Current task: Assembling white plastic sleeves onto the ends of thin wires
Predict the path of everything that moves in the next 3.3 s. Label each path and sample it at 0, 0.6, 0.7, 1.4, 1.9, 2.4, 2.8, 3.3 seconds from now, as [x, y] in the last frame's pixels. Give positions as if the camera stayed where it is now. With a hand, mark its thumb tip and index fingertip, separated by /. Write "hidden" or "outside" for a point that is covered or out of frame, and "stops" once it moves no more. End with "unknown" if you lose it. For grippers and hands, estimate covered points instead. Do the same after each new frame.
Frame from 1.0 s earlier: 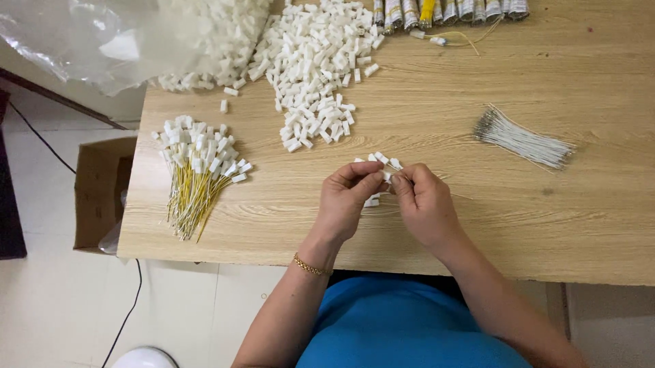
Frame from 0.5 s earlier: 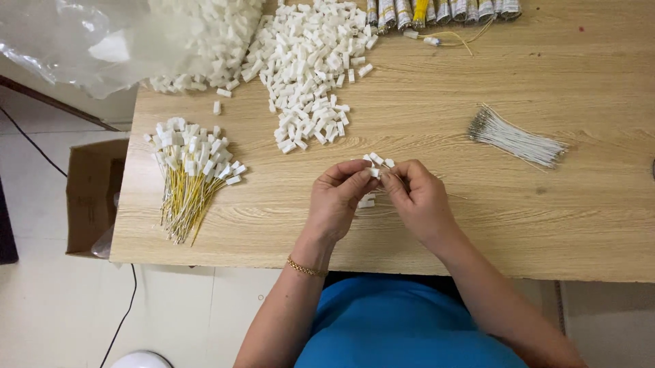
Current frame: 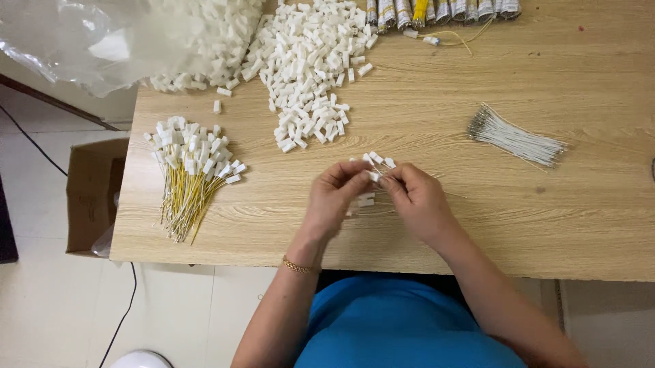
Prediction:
white plastic sleeve: hidden hidden hidden [365, 166] [369, 175] [369, 177] [371, 178] [378, 179]
thin white wire: hidden [399, 168] [401, 166] [386, 176] [389, 184] [385, 187] [396, 188] [397, 184]
left hand: [368, 176]/[367, 167] [296, 152]/[296, 147] [298, 153]/[298, 151] [369, 173]/[367, 158] [361, 165]/[360, 169] [361, 162]/[361, 170] [366, 166]/[360, 174] [372, 166]/[364, 174]
right hand: [385, 179]/[385, 181] [395, 168]/[393, 161] [399, 166]/[396, 169] [390, 176]/[388, 170] [385, 184]/[386, 181] [385, 186]/[386, 189] [384, 187]/[389, 183] [389, 182]/[390, 183]

